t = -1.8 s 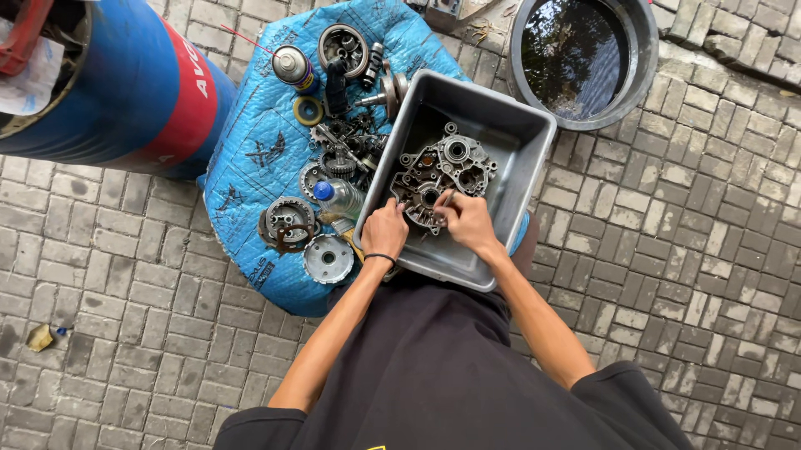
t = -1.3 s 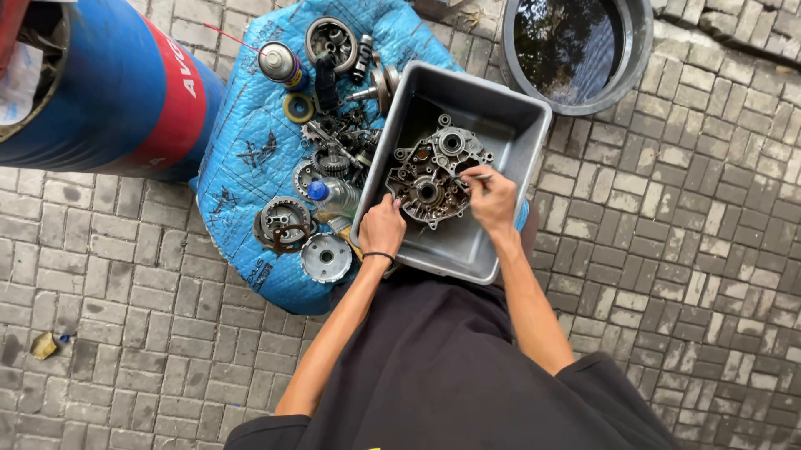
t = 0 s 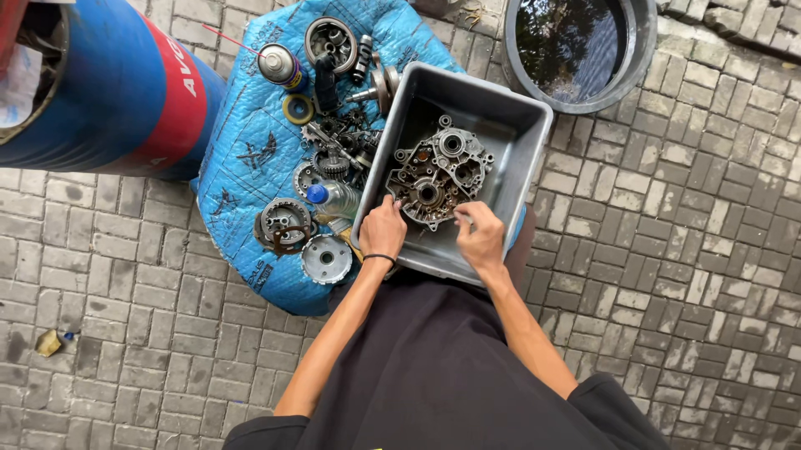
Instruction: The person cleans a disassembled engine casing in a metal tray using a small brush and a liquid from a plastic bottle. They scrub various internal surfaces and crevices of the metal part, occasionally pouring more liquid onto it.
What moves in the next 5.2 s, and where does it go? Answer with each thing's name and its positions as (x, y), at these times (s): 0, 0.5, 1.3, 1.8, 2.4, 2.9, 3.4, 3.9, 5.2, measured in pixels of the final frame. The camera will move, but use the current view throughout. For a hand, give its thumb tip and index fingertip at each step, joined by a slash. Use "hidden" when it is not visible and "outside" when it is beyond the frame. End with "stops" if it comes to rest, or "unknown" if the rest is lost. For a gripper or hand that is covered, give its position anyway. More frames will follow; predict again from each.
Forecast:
small thin metal-handled brush: (462, 216) (463, 219) (489, 197) (494, 199) (490, 211) (499, 202) (496, 163) (478, 175) (475, 177)
left hand: (396, 205)/(393, 203) (397, 205)/(393, 203) (395, 204)/(393, 201) (397, 204)/(393, 202) (399, 206)/(392, 199) (398, 206)/(390, 197) (466, 233)/(454, 189) (453, 224)/(452, 194) (453, 220)/(455, 202)
right hand: (457, 212)/(454, 213) (456, 218)/(454, 218) (480, 192)/(475, 200) (484, 194)/(477, 200) (481, 203)/(475, 208) (491, 196)/(485, 197) (486, 159)/(485, 164) (472, 174)/(467, 177) (471, 170)/(464, 172)

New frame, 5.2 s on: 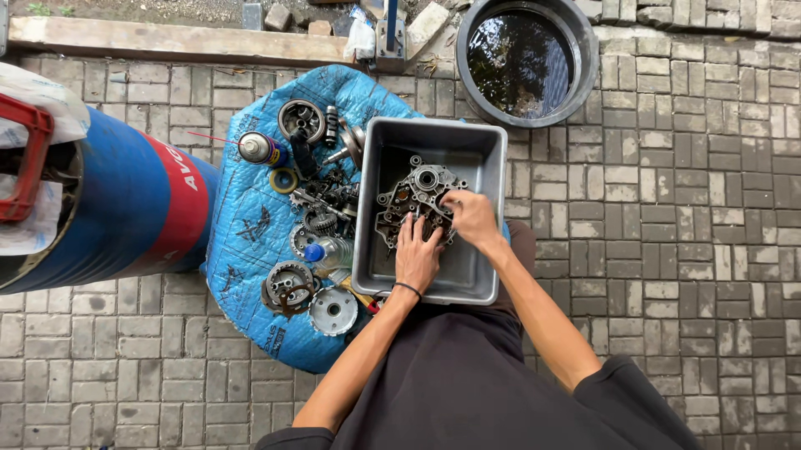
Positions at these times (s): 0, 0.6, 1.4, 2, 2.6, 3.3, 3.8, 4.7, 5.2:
small thin metal-handled brush: (451, 204) (445, 210) (453, 202) (448, 215) (454, 204) (446, 207) (420, 159) (400, 171) (400, 173)
right hand: (446, 198)/(440, 202) (440, 211)/(432, 213) (446, 203)/(439, 206) (439, 216)/(432, 219) (444, 206)/(436, 204) (440, 208)/(436, 209) (411, 163)/(412, 167) (391, 173)/(393, 177) (393, 176)/(392, 180)

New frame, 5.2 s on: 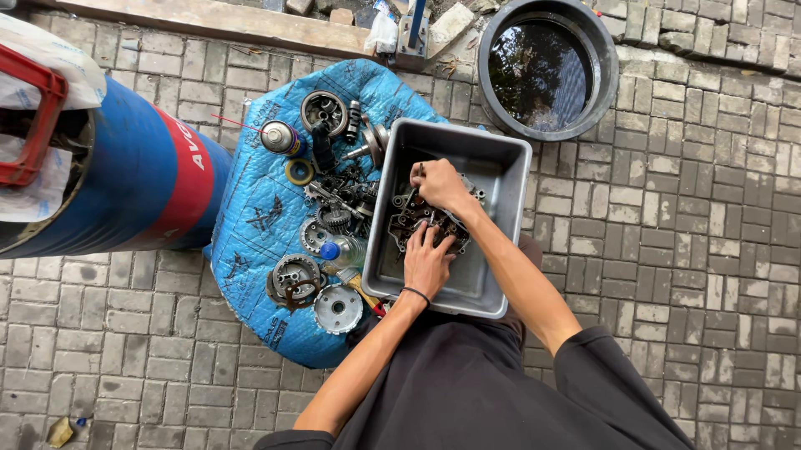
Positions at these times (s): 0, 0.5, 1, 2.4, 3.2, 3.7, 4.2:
small thin metal-handled brush: (418, 176) (436, 163) (445, 161) (451, 199) (442, 214) (469, 182) (467, 199)
right hand: (411, 179)/(410, 183) (428, 164)/(425, 170) (438, 160)/(436, 166) (442, 198)/(438, 204) (439, 205)/(433, 211) (460, 178)/(454, 184) (457, 199)/(449, 201)

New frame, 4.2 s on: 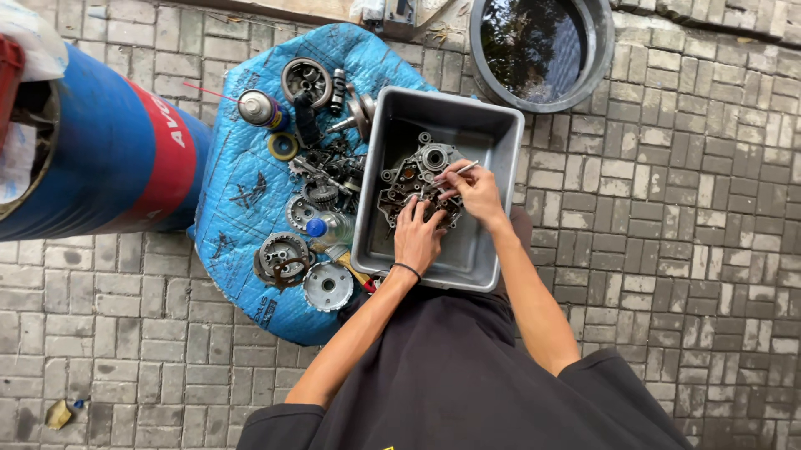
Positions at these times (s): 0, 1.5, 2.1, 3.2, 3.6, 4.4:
aluminium engine casing half: (423, 183) (424, 183) (424, 183) (446, 204) stops
small thin metal-handled brush: (458, 171) (451, 188) (480, 201) (486, 208) (480, 198) (424, 180)
left hand: (446, 232)/(444, 214) (445, 234)/(447, 214) (446, 233)/(445, 209) (424, 230)/(410, 218) (427, 227)/(396, 209) (426, 227)/(396, 208)
right hand: (448, 172)/(440, 173) (449, 189)/(445, 191) (467, 195)/(464, 198) (478, 200)/(475, 211) (472, 198)/(466, 193) (418, 179)/(417, 183)

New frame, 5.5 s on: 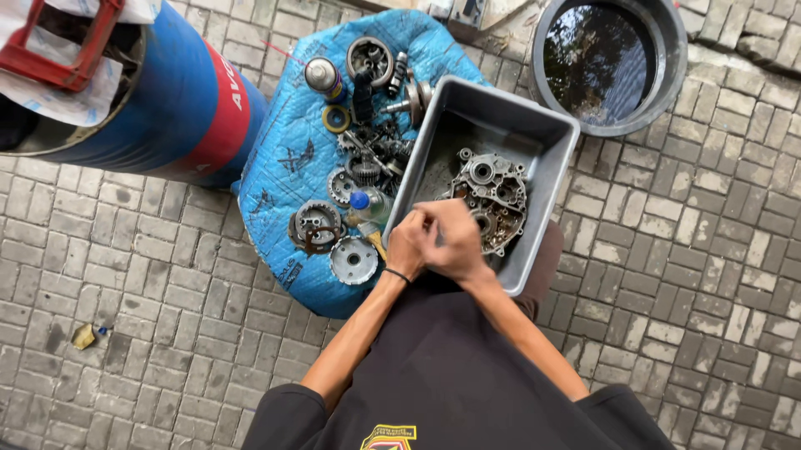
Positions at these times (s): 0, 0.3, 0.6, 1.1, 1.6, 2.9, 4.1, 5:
clear plastic bottle with blue cap: (372, 207) (364, 205) (421, 201) (531, 289) (538, 297) (557, 278) (519, 249) (372, 212)
left hand: (436, 223)/(428, 223) (433, 223)/(428, 226) (426, 231)/(422, 238) (432, 227)/(430, 223) (432, 226)/(430, 222) (428, 226)/(425, 223) (430, 222)/(429, 215) (453, 262)/(440, 252)
right hand: (425, 218)/(410, 204) (366, 225)/(372, 189) (414, 215)/(424, 183) (506, 270)/(532, 284) (506, 280)/(543, 292) (520, 264)/(563, 263) (505, 243)/(526, 243) (372, 226)/(364, 193)

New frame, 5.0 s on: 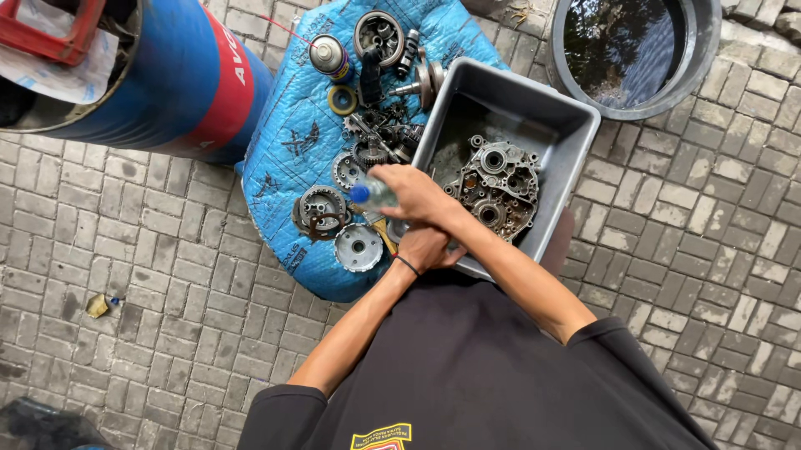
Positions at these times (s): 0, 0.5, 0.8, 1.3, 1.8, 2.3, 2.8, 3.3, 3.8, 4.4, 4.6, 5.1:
aluminium engine casing half: (496, 190) (495, 190) (497, 187) (528, 196) (487, 208) (476, 199) (477, 189) (465, 185) (458, 184) (467, 198) (464, 195) (460, 200)
dirty white rag: hidden (410, 261) (410, 261) (410, 261) (410, 261) (410, 261) (410, 261) (430, 278) (495, 190) (479, 224) (476, 216) (482, 216)
left hand: (460, 250)/(448, 238) (486, 258)/(495, 230) (501, 242)/(500, 241) (535, 198)/(519, 186) (484, 203)/(464, 194) (463, 202)/(442, 182) (468, 190)/(455, 172) (444, 182)/(434, 162) (445, 188)/(432, 163) (451, 197)/(442, 175) (445, 196)/(434, 175) (441, 200)/(430, 180)
right hand: (379, 212)/(371, 178) (552, 210)/(553, 206) (547, 224)/(546, 224) (578, 244)/(571, 237) (567, 235)/(564, 233) (569, 234)/(564, 234) (457, 291)/(456, 290) (453, 281)/(456, 280) (470, 214)/(474, 206) (473, 233)/(462, 222) (470, 229)/(475, 209) (463, 230)/(463, 220)

